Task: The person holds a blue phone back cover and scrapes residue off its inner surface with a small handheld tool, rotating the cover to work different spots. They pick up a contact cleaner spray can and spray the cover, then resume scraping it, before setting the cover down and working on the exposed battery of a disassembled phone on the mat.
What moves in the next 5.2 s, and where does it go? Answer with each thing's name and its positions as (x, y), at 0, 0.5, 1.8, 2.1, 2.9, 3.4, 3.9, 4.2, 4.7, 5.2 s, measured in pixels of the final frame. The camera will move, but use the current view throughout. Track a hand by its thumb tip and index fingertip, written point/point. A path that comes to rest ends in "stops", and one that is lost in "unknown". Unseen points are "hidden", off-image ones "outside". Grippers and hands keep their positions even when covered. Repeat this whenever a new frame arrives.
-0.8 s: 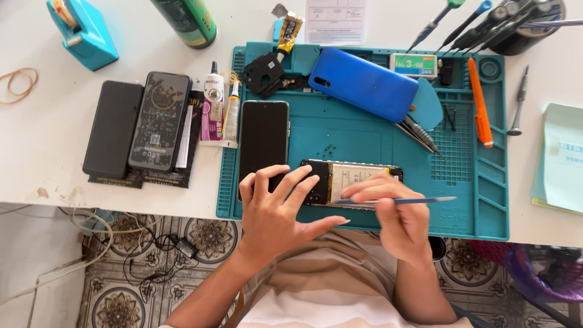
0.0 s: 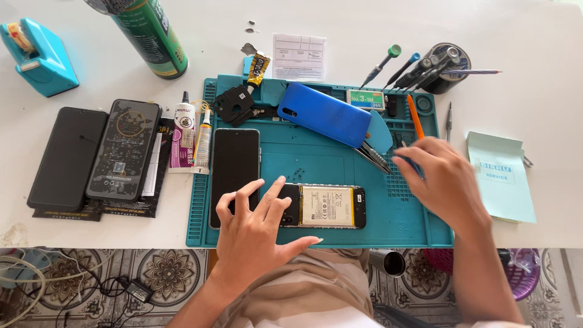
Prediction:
thin blue-handled tool: (413, 165) hidden hidden (418, 179) stops
grey precision screwdriver: (374, 156) (382, 150) (346, 106) (345, 111) (340, 123) (337, 126) (338, 125) (338, 124) (337, 126) (310, 167)
left hand: (317, 239)/(282, 204) (316, 240)/(284, 198) (304, 155)/(296, 150) (306, 113)/(299, 122) (299, 105)/(292, 126) (301, 107)/(293, 126) (300, 107)/(294, 126) (301, 108)/(294, 125) (307, 113)/(299, 127) (293, 179)/(294, 111)
right hand: (397, 160)/(400, 151) (389, 161)/(395, 153) (341, 113)/(359, 89) (347, 114)/(361, 88) (342, 130)/(361, 115) (340, 132)/(358, 121) (341, 131)/(359, 119) (340, 132)/(358, 119) (337, 133)/(362, 115) (319, 166)/(323, 146)

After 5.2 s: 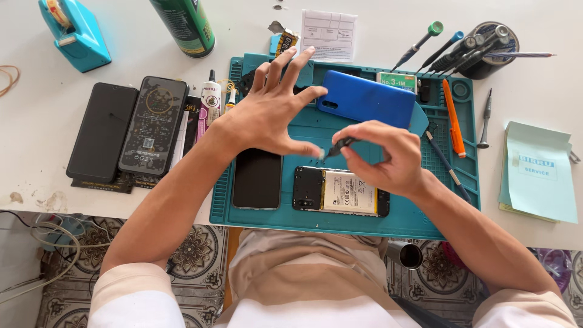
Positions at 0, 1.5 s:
grey precision screwdriver: (338, 148) (328, 158)
left hand: (317, 161)/(321, 91) (306, 181)/(327, 90)
right hand: (345, 148)/(351, 128) (336, 162)/(329, 145)

